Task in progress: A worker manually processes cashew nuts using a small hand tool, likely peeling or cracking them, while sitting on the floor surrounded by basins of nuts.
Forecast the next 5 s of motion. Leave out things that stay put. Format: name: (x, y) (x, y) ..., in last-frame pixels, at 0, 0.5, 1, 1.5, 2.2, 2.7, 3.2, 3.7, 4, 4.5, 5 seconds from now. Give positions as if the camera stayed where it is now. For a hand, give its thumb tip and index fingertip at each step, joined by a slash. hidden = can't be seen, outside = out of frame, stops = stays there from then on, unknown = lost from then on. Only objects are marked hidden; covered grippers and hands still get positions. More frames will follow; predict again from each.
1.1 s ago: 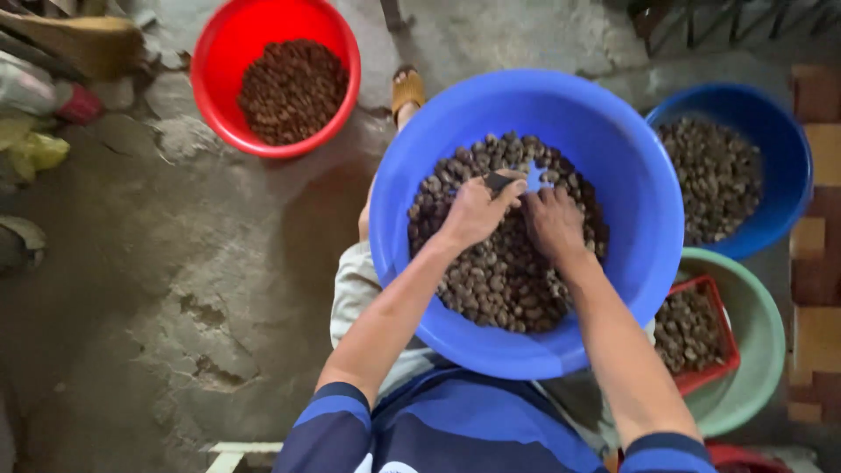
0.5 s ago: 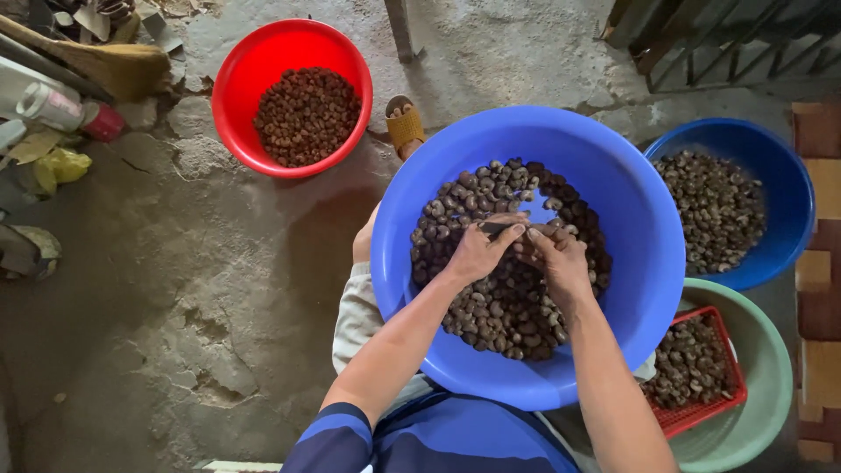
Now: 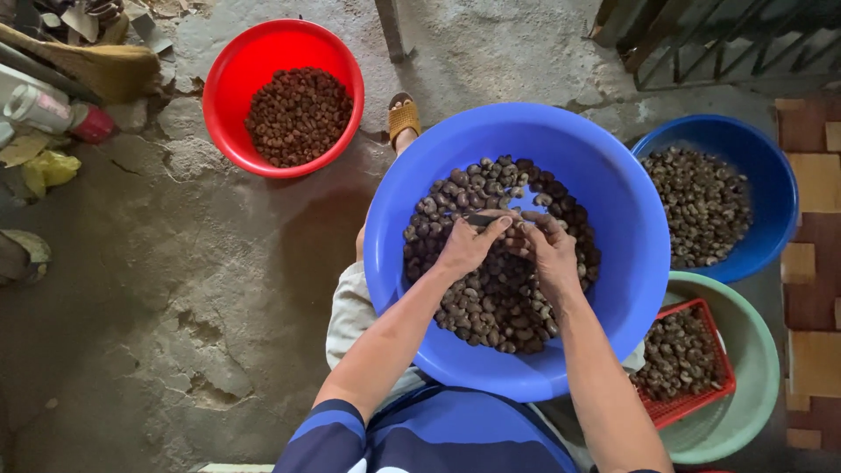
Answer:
small dark knife: (484, 219) (479, 216) (476, 216) (473, 215) (491, 201) (483, 199) (493, 205) (491, 209) (492, 212) (486, 213) (487, 218)
left hand: (507, 218)/(513, 214) (505, 215)/(511, 210) (504, 214)/(510, 211) (503, 213)/(495, 209) (516, 203)/(519, 197) (505, 198)/(511, 192) (514, 203)/(519, 198) (523, 216)/(531, 209) (521, 215)/(529, 207) (518, 212)/(526, 207) (516, 216)/(523, 214)
right hand: (524, 225)/(524, 218) (520, 227)/(521, 221) (520, 226)/(517, 225) (547, 230)/(549, 228) (746, 360)/(754, 349) (524, 234)/(523, 214) (521, 243)/(527, 223) (539, 233)/(542, 216) (537, 230)/(539, 216) (531, 231)/(535, 223) (532, 231)/(533, 224)

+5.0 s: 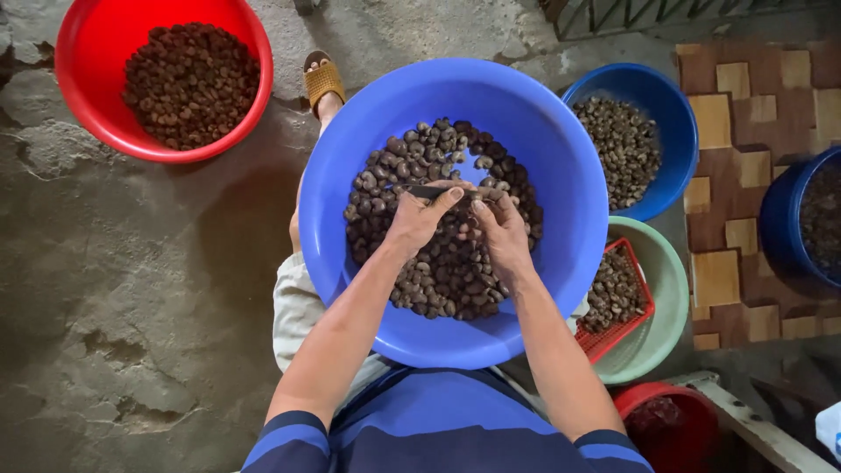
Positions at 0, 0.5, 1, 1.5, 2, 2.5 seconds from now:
small dark knife: (430, 192) (436, 194) (433, 192) (433, 194) (435, 183) (441, 173)
left hand: (460, 189)/(467, 186) (463, 192)/(471, 187) (462, 191)/(468, 186) (460, 194)/(465, 190) (462, 185)/(467, 176) (470, 178)/(473, 166)
right hand: (477, 202)/(477, 195) (475, 209)/(479, 188) (479, 204)/(479, 192) (486, 205)/(486, 204) (665, 290)/(671, 283) (680, 281)/(690, 270)

